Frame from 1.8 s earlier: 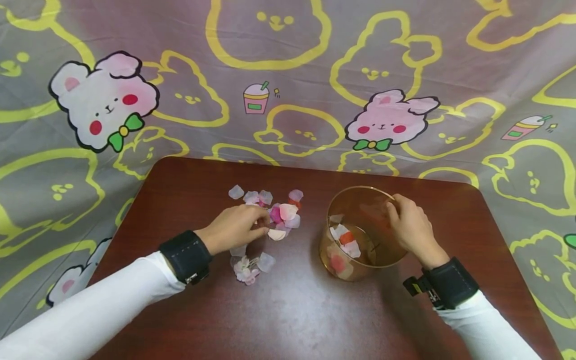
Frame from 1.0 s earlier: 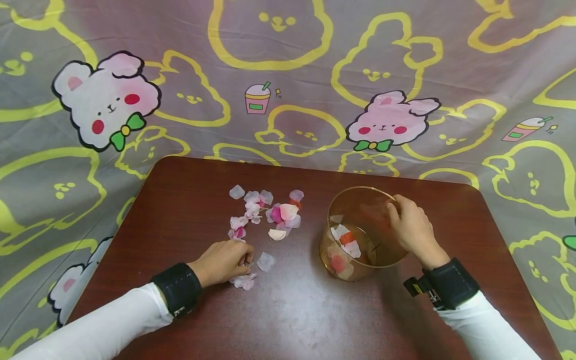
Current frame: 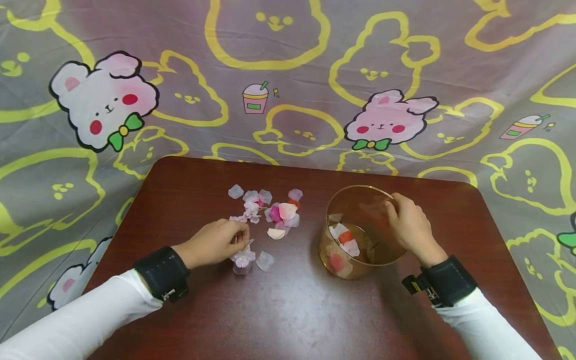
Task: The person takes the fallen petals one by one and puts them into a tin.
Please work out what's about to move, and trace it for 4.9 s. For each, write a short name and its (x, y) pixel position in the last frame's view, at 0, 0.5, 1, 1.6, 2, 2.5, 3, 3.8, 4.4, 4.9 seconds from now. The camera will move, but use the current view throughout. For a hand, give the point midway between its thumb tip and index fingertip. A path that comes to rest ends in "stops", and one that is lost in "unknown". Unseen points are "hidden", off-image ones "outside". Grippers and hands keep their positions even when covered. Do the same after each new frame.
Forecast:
pale pink blossom sprig: (243, 257) (256, 235) (294, 214) (347, 218) (347, 241) (352, 248) stops
left hand: (236, 242) (248, 222) (286, 200) (336, 203) (339, 222) (341, 228) (331, 203) (259, 219) (225, 243) (222, 248)

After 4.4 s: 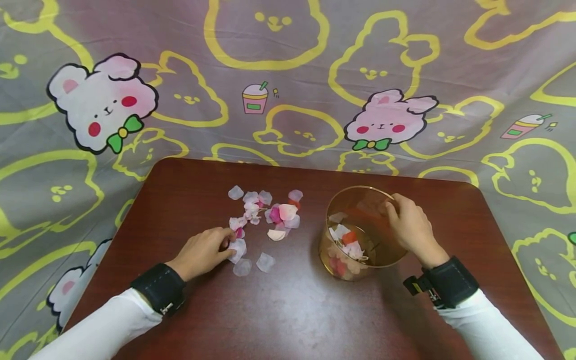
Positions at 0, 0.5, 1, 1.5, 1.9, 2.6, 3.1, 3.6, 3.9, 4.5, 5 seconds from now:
pale lavender petal: (238, 247) (237, 248) (236, 244) (247, 224) (270, 200) (324, 198) (353, 227) (355, 244) (354, 250) hidden hidden
left hand: (225, 244) (222, 249) (219, 242) (233, 221) (254, 198) (305, 196) (335, 223) (336, 239) (338, 236) (312, 206) (270, 208)

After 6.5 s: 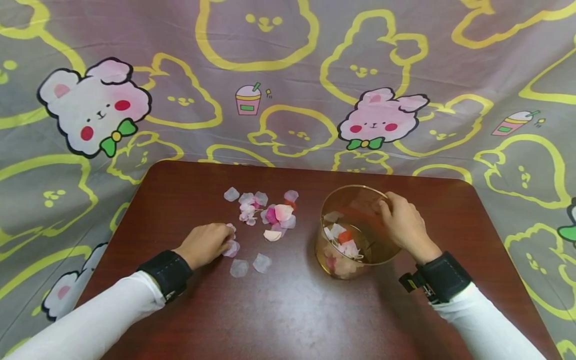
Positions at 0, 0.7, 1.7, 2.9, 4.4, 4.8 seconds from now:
pale lilac petal: (232, 246) (233, 228) (280, 186) (349, 222) hidden hidden
left hand: (220, 241) (225, 225) (269, 186) (336, 218) (269, 193) (237, 220)

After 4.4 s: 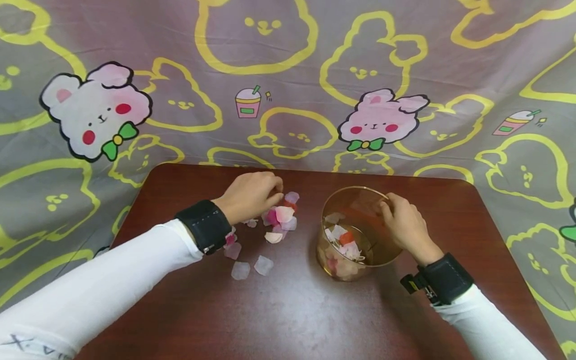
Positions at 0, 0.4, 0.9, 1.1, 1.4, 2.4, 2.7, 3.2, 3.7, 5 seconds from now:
mauve pink petal: (232, 251) (232, 251) (232, 251) (232, 251) (233, 251) (229, 239) (231, 231) (249, 204) (281, 191) (344, 225)
left hand: (270, 195) (238, 222) (227, 249) (226, 251) (224, 252) (221, 240) (224, 231) (241, 210) (270, 197) (328, 230)

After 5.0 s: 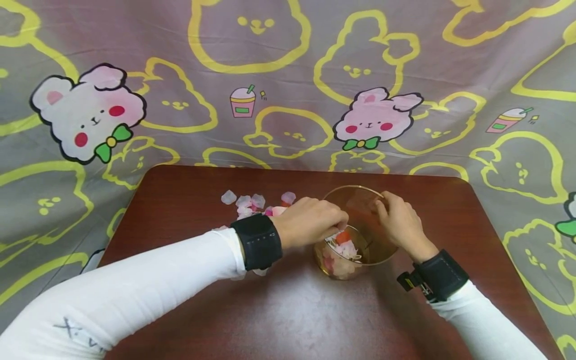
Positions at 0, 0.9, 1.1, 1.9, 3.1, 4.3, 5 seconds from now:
translucent white petal: (237, 276) (237, 276) (237, 276) (237, 276) (237, 271) (265, 207) (318, 195)
left hand: (324, 229) (311, 214) (291, 207) (232, 255) (225, 268) (257, 210) (302, 195)

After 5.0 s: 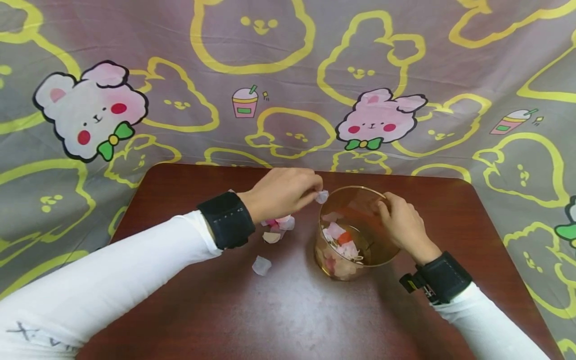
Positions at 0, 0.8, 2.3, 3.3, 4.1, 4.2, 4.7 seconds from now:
translucent white petal: (321, 197) (348, 230) hidden hidden hidden hidden hidden
small pale pink blossom: hidden hidden hidden (222, 232) (221, 231) (221, 229) (223, 211)
left hand: (305, 196) (331, 224) (276, 193) (213, 229) (211, 226) (210, 225) (214, 207)

